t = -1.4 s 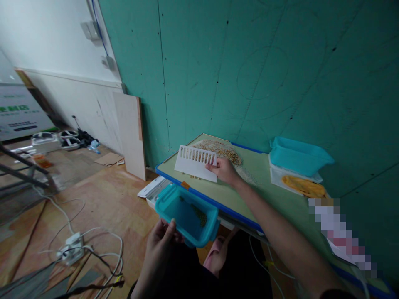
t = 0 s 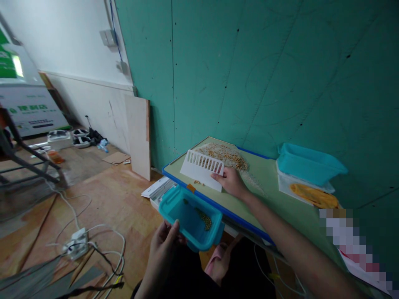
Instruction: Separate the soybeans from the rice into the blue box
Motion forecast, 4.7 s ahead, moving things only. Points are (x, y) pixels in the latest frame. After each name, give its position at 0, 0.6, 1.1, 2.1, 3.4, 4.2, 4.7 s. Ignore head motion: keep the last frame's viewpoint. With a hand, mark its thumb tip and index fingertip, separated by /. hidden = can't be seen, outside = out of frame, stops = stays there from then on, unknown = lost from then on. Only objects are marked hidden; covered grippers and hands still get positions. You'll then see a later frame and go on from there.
white slotted plastic scraper: (203, 169) (219, 178) (225, 182) (228, 200) (214, 186) (213, 166) (224, 162)
left hand: (179, 223)/(179, 231) (180, 224)/(180, 231) (179, 224)/(180, 232) (179, 223)/(179, 230) (176, 223)/(178, 227) (179, 224)/(179, 230) (186, 227)/(185, 234)
right hand: (212, 176)/(212, 175) (229, 185)/(229, 187) (235, 189)/(234, 190) (242, 211)/(238, 211) (226, 195)/(225, 195) (225, 173)/(226, 176) (234, 168)/(237, 171)

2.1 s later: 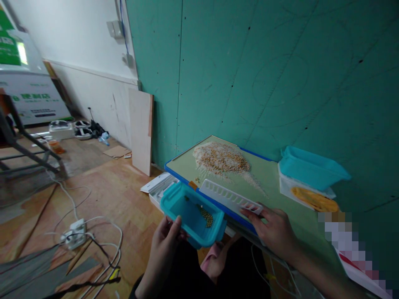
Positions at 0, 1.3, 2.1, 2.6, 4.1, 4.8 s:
white slotted plastic scraper: (231, 199) (217, 184) (216, 164) (227, 162) (223, 163) (220, 165)
left hand: (180, 218)/(180, 226) (178, 218)/(179, 223) (181, 220)/(180, 226) (187, 223)/(185, 230) stops
right hand: (245, 210)/(240, 210) (229, 194)/(227, 194) (228, 172)/(228, 175) (237, 168)/(239, 171) (233, 170)/(237, 174) (230, 171)/(230, 171)

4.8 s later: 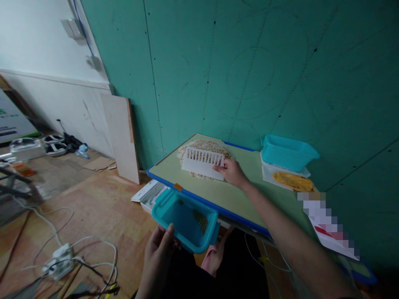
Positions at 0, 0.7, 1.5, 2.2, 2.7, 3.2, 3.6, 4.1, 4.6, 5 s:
white slotted plastic scraper: (203, 163) (201, 165) (199, 167) (197, 167) (197, 168) (195, 169) (194, 170) (194, 172) (201, 175) (211, 182)
right hand: (213, 168)/(214, 167) (211, 169)/(212, 169) (209, 171)/(211, 171) (208, 172)/(208, 171) (207, 173)/(207, 171) (206, 174)/(206, 173) (204, 176)/(205, 175) (205, 178)/(207, 178) (212, 181)/(213, 182) (223, 189)/(223, 191)

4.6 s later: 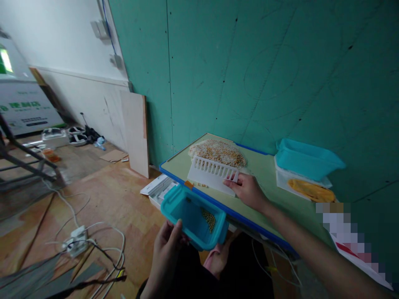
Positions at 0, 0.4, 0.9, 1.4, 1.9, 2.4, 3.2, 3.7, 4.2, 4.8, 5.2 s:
small blue plastic box: (194, 217) (194, 217) (195, 218) (193, 217) (196, 219) (196, 219) (198, 221) (199, 221) (201, 223) (199, 221) (197, 220)
white slotted plastic scraper: (213, 174) (224, 182) (225, 192) (225, 184) (230, 178) (226, 179) (224, 183) (225, 184) (220, 193) (226, 166) (223, 168)
right hand: (224, 182)/(225, 183) (236, 191)/(235, 193) (239, 202)/(237, 203) (238, 192)/(236, 194) (242, 185)/(242, 187) (238, 186)/(237, 187) (237, 190)/(237, 192) (238, 191)/(237, 193) (234, 205)/(232, 205) (236, 173)/(237, 173) (233, 174)/(234, 175)

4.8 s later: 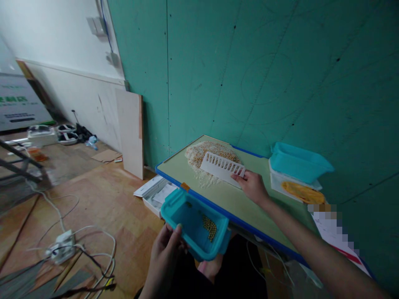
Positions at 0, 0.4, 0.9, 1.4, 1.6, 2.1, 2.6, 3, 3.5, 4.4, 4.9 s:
white slotted plastic scraper: (223, 169) (220, 170) (216, 175) (214, 178) (213, 179) (210, 180) (213, 184) (214, 188) (184, 191) (212, 182) (232, 182)
right hand: (232, 175)/(233, 175) (230, 176)/(230, 177) (227, 181)/(227, 182) (225, 185)/(225, 187) (224, 186)/(224, 188) (222, 187)/(222, 189) (225, 191)/(226, 194) (226, 197)/(225, 198) (206, 204)/(200, 200) (232, 203)/(227, 202) (250, 198)/(247, 198)

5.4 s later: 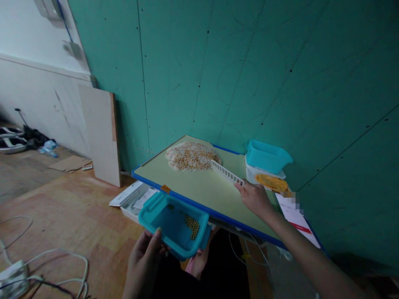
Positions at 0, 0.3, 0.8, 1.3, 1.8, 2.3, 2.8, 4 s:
small blue plastic box: (174, 224) (174, 224) (174, 223) (174, 224) (174, 225) (162, 219) (154, 218) (152, 216)
white slotted plastic scraper: (228, 174) (231, 172) (231, 169) (232, 162) (196, 155) (183, 153) (181, 154) (179, 155)
left hand: (162, 231)/(160, 238) (163, 233)/(160, 238) (162, 232)/(161, 236) (163, 232)/(161, 236) (160, 232)/(160, 232) (148, 228)/(147, 238) (140, 226)/(140, 233) (135, 226)/(137, 231)
right hand: (238, 184)/(238, 186) (240, 179)/(243, 183) (239, 172)/(238, 172) (241, 167)/(241, 169) (206, 160)/(207, 164) (191, 156)/(194, 160) (189, 158)/(191, 160) (188, 160)/(188, 160)

